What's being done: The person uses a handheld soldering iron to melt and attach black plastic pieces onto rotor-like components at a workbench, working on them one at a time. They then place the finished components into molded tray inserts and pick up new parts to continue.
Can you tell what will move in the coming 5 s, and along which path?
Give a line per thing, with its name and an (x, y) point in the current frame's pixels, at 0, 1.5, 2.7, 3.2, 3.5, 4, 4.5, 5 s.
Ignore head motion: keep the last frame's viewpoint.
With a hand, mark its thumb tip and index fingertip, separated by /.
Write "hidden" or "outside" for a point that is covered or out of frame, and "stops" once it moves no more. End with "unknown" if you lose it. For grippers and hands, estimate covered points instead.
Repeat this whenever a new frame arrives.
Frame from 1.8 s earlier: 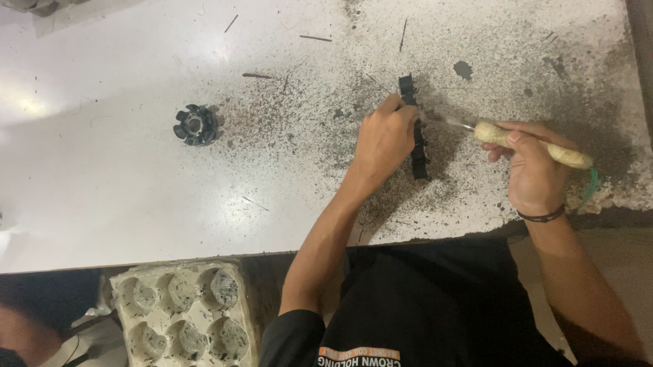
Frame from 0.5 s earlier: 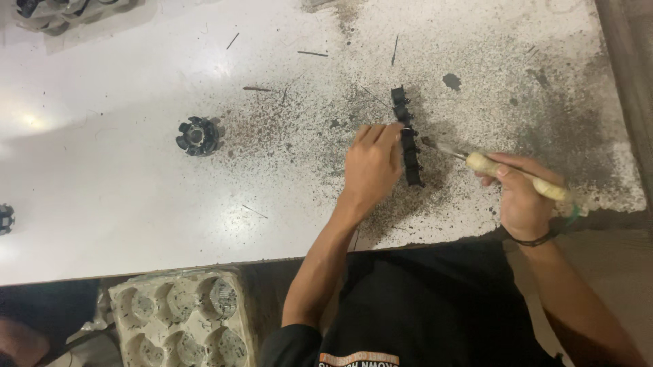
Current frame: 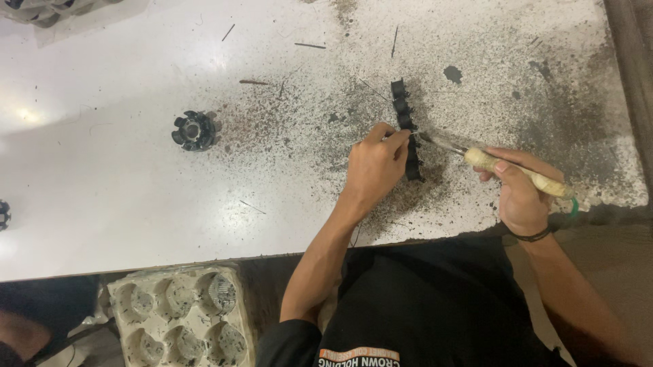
soldering iron with cream taped handle: (486, 162) (490, 158) (496, 176) (495, 175) (494, 178) (491, 180) (492, 178) (498, 202)
thin solder wire: (357, 232) (359, 231) (356, 231) (361, 233) (359, 234) (357, 231) (358, 232) (407, 171)
left hand: (404, 142)/(407, 134) (406, 142)/(410, 138) (409, 150)/(413, 145) (413, 154)/(416, 149) (413, 154)/(418, 149) (408, 152)/(413, 147) (409, 152)/(410, 148) (400, 177)/(405, 169)
right hand: (500, 164)/(492, 156) (509, 161)/(499, 153) (516, 181)/(504, 169) (517, 180)/(504, 170) (513, 183)/(502, 173) (514, 181)/(503, 171) (506, 183)/(497, 172) (518, 205)/(507, 194)

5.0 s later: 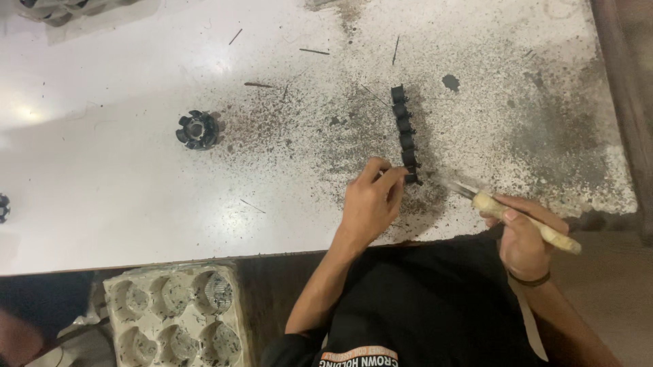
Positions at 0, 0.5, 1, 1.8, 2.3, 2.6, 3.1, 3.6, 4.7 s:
soldering iron with cream taped handle: (494, 207) (485, 206) (488, 207) (487, 206) (486, 205) (483, 206) (566, 196) outside outside
left hand: (400, 180)/(404, 172) (410, 178)/(412, 173) (408, 182)/(414, 173) (407, 182)/(412, 173) (409, 180)/(410, 175) (408, 180)/(409, 174) (381, 195)/(386, 184) (437, 230)/(449, 228) (438, 221)/(441, 219)
right hand: (513, 210)/(503, 199) (504, 211)/(494, 200) (505, 209)/(497, 198) (506, 209)/(496, 198) (503, 209)/(494, 199) (499, 210)/(491, 198) (582, 221)/(567, 210) outside outside

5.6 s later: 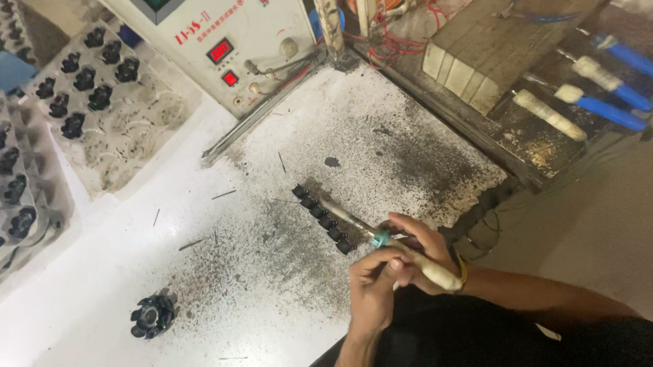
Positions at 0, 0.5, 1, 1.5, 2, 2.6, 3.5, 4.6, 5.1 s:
soldering iron with teal collar: (386, 242) (475, 247) (481, 257) (472, 258) (459, 239) (462, 242) (450, 222) (415, 220) (424, 198)
thin solder wire: hidden hidden (356, 254) (342, 247) (325, 240) hidden hidden hidden (316, 330)
left hand: (399, 259)/(406, 253) (334, 278)/(331, 252) (353, 279)/(347, 255) (363, 274)/(359, 253) (321, 266)/(316, 243) (354, 260)/(349, 242) (322, 235)/(322, 216) (345, 237)/(344, 223) (302, 220)/(304, 200)
right hand: (392, 276)/(390, 217) (471, 252)/(458, 229) (474, 258)/(469, 238) (464, 271)/(459, 249) (451, 239)/(444, 221) (458, 247)/(450, 227) (448, 227)/(444, 209) (409, 227)/(406, 209) (415, 201)/(417, 187)

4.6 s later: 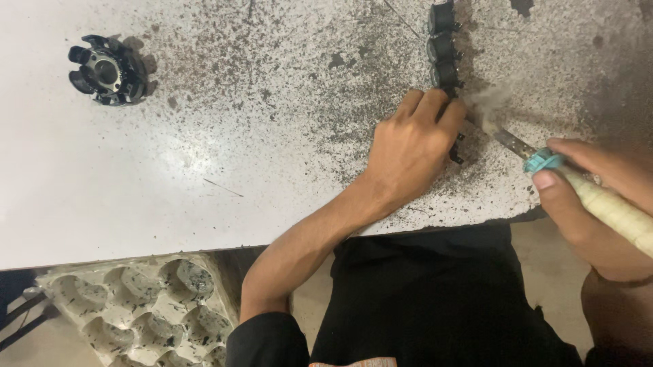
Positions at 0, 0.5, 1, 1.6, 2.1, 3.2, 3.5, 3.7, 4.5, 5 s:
soldering iron with teal collar: (549, 166) (570, 141) (567, 132) (560, 122) (577, 100) (559, 84) (586, 66) (580, 56) (569, 54) (564, 47)
thin solder wire: hidden (355, 220) (355, 223) (353, 226) (356, 207) (356, 214) (343, 209) (345, 202) stops
left hand: (437, 125)/(453, 107) (420, 69)/(457, 37) (429, 99)/(442, 87) (433, 90)/(449, 77) (417, 60)/(443, 31) (452, 40)/(472, 33) outside (416, 38)/(435, 18) (435, 35)/(443, 24) (425, 28)/(430, 20)
right hand: (543, 175)/(560, 149) (569, 142)/(583, 124) (569, 137)/(579, 121) (559, 131)/(574, 107) (580, 102)/(588, 82) (557, 86)/(569, 61) (591, 64)/(595, 44) (583, 54)/(592, 33) (568, 61)/(573, 33) (562, 41)/(574, 22)

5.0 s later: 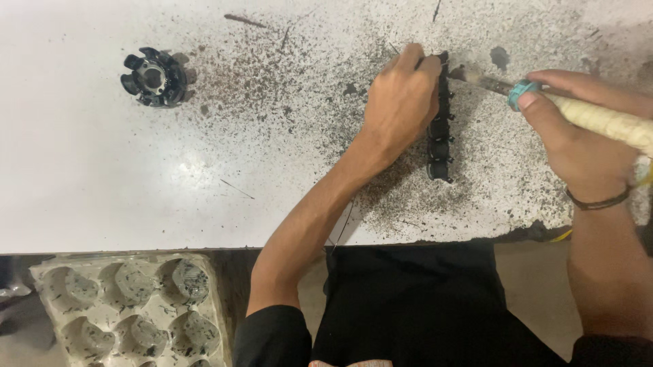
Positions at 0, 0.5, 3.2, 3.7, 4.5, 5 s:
soldering iron with teal collar: (533, 98) (617, 128) hidden hidden hidden outside
thin solder wire: (347, 218) (339, 202) hidden hidden hidden hidden
test probes with red leads: hidden hidden hidden outside outside (586, 152)
left hand: (424, 75)/(428, 70) (390, 56)/(391, 53) (332, 191)/(342, 177) (588, 255)/(605, 261) (568, 289)/(561, 287) (490, 264)/(515, 271)
right hand: (531, 93)/(539, 80) (606, 116)/(611, 99) unknown

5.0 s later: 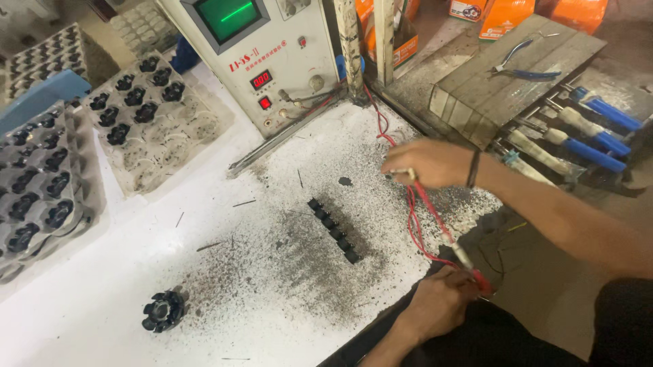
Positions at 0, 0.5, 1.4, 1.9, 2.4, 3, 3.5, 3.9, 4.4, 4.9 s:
test probes with red leads: (423, 196) (403, 195) (411, 231) (420, 218) (403, 217) (391, 207) (384, 199) (374, 187) (377, 178) (365, 182)
left hand: (463, 304)/(480, 296) (460, 305)/(475, 295) (468, 319)/(488, 300) (471, 316)/(492, 298) (470, 310)/(491, 298) (470, 308)/(485, 297) (470, 312)/(488, 302) stops
right hand: (398, 179)/(388, 171) (385, 185)/(384, 181) (378, 236)/(374, 235) (377, 229)/(372, 225) (369, 226)/(365, 222) (359, 215)/(356, 213) (350, 205)/(348, 201) (341, 193)/(340, 190) (341, 187)/(340, 184) (336, 186)/(337, 184)

